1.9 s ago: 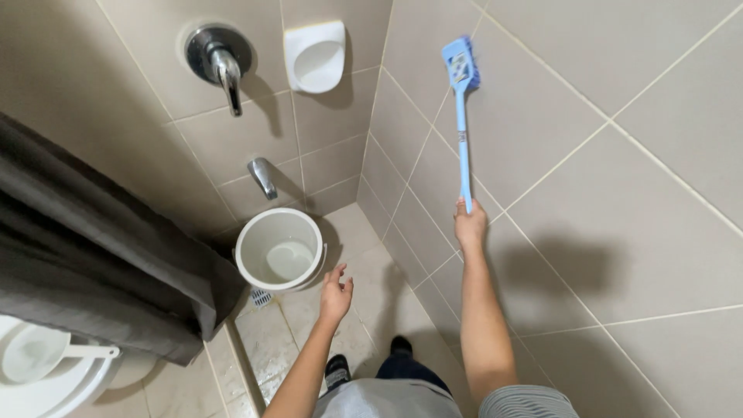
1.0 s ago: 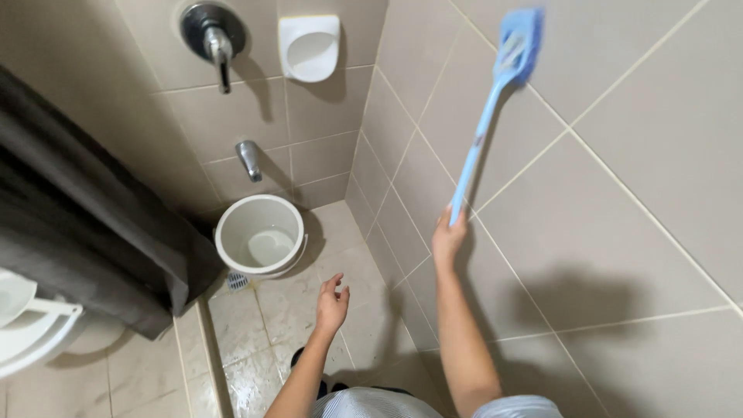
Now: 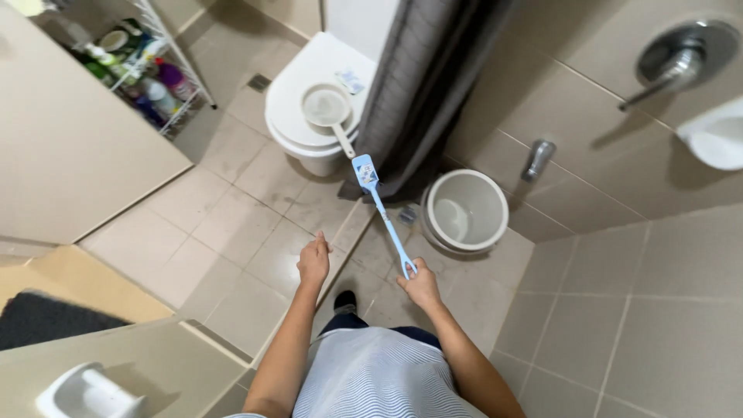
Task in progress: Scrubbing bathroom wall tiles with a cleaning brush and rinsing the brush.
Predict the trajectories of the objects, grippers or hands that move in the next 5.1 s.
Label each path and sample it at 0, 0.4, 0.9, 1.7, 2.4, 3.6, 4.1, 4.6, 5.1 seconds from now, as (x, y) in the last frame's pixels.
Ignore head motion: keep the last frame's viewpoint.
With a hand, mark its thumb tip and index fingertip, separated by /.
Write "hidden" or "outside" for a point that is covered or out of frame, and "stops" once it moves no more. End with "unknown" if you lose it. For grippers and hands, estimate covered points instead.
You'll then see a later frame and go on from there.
blue long-handled scrub brush: (383, 212) (348, 159) (320, 118) (324, 123) (335, 117) (338, 118) (344, 124) (346, 122) (337, 128)
left hand: (321, 235)/(329, 250) (282, 235)/(270, 226) (276, 250)/(268, 245) (282, 246)/(277, 243) (284, 244)/(280, 241) (286, 243)/(283, 239) (285, 243)/(282, 239) (283, 249)/(280, 244) (288, 234)/(287, 228)
right hand: (397, 277)/(409, 270) (371, 203)/(377, 196) (334, 143)/(335, 127) (342, 154)/(339, 137) (349, 152)/(357, 138) (353, 152)/(363, 154) (367, 142)/(356, 153) (369, 143)/(353, 152) (371, 163)/(353, 172)

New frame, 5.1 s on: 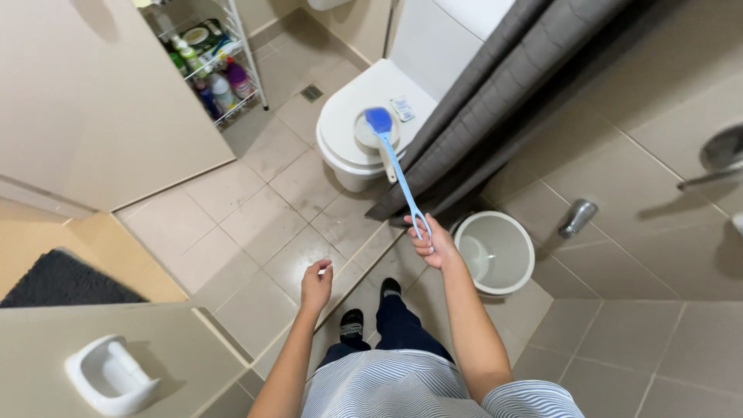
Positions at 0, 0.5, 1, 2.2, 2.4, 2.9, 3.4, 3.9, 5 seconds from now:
blue long-handled scrub brush: (399, 174) (451, 201) (546, 289) outside outside outside outside outside outside
left hand: (330, 267)/(328, 261) (410, 265)/(411, 261) (554, 359)/(552, 357) outside outside outside outside outside outside
right hand: (427, 214)/(407, 219) (477, 268)/(455, 266) (575, 373)/(555, 376) outside outside outside outside outside outside

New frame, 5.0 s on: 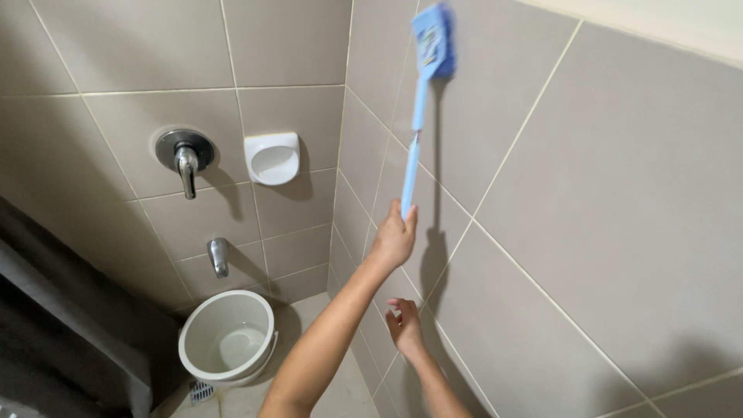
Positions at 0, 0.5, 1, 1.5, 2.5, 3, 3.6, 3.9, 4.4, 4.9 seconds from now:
blue long-handled scrub brush: (417, 134) (414, 138) (410, 107) (394, 108) (416, 223) (423, 244) (411, 244) (394, 224) (387, 236) (396, 236)
left hand: (414, 208)/(406, 213) (411, 214)/(402, 218) (406, 183)/(401, 190) (403, 173)/(400, 184) (411, 295)/(404, 299) (417, 315)/(396, 295) (409, 323)/(406, 308) (397, 294)/(389, 293) (391, 304)/(385, 303) (398, 307)/(391, 303)
right hand: (388, 312)/(391, 301) (391, 306)/(392, 296) (392, 302)/(392, 296) (394, 301)/(395, 296) (388, 309)/(394, 297) (387, 314)/(388, 302) (390, 321)/(387, 313) (408, 303)/(410, 296) (448, 295)/(448, 275) (443, 289)/(446, 268)

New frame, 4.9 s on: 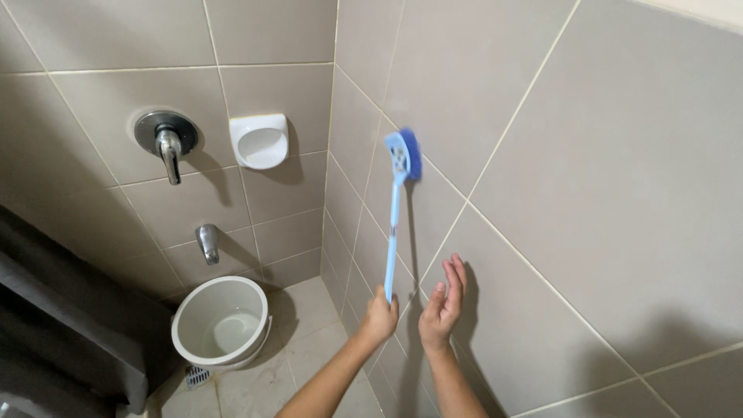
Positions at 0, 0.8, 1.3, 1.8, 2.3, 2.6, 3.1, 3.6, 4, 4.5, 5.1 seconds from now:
blue long-handled scrub brush: (394, 226) (426, 243) (431, 202) (405, 178) (410, 175) (402, 203) (405, 197) (418, 207) (451, 181) (434, 151) (428, 177)
left hand: (395, 299)/(389, 295) (414, 320)/(405, 309) (421, 282)/(413, 271) (398, 255)/(390, 252) (403, 255)/(394, 249) (395, 273)/(385, 264) (400, 269)/(390, 260) (404, 277)/(392, 263) (420, 264)/(413, 243) (412, 240)/(400, 214) (410, 256)/(398, 232)
right hand: (443, 284)/(447, 263) (438, 283)/(456, 262) (439, 284)/(458, 261) (440, 283)/(458, 260) (439, 282)/(454, 258) (450, 285)/(462, 260) stops

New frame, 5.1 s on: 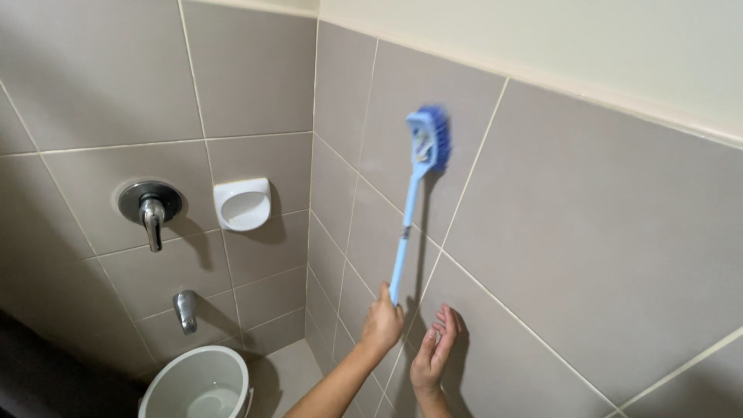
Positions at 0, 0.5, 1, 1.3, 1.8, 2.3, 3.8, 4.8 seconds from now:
blue long-handled scrub brush: (406, 226) (372, 269) (371, 269) (357, 270) (363, 312) (361, 328) (365, 355) (393, 359)
left hand: (396, 307)/(382, 282) (379, 345)/(366, 327) (379, 352)/(372, 340) (376, 338)/(372, 336) (380, 378)/(375, 374) (379, 398)/(372, 393) outside outside
right hand: (432, 331)/(446, 308) (422, 339)/(433, 317) (417, 346)/(425, 324) (407, 350)/(415, 330) (407, 355)/(416, 335) (407, 361)/(405, 348) (400, 373)/(404, 358) (410, 374)/(403, 363)

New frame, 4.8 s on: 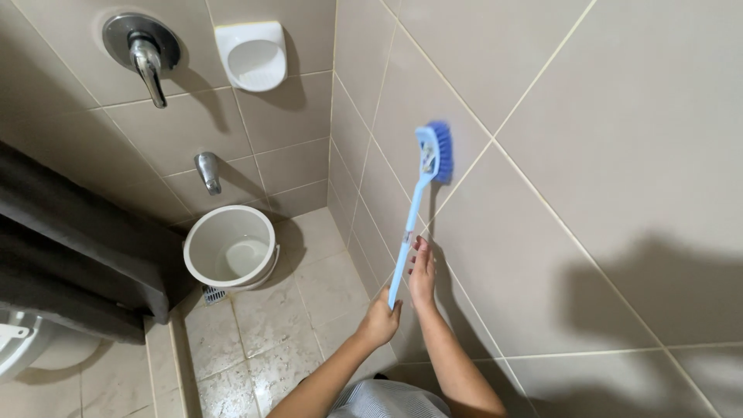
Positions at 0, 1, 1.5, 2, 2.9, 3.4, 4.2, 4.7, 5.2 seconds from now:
blue long-handled scrub brush: (409, 232) (429, 196) (395, 191) (417, 219) (384, 262) (397, 259) (394, 240) (393, 208) (393, 193)
left hand: (400, 301)/(394, 296) (414, 273)/(406, 260) (396, 264)/(387, 258) (404, 288)/(392, 280) (391, 311)/(383, 302) (401, 325)/(391, 311) (398, 311)/(392, 301) (399, 280)/(394, 279) (398, 268)/(395, 266)
right hand: (424, 247)/(418, 237) (449, 253)/(454, 235) (448, 255)/(457, 234) (445, 261)/(460, 237) (430, 256)/(446, 237) (427, 262)/(437, 244) (417, 268)/(427, 250) stops

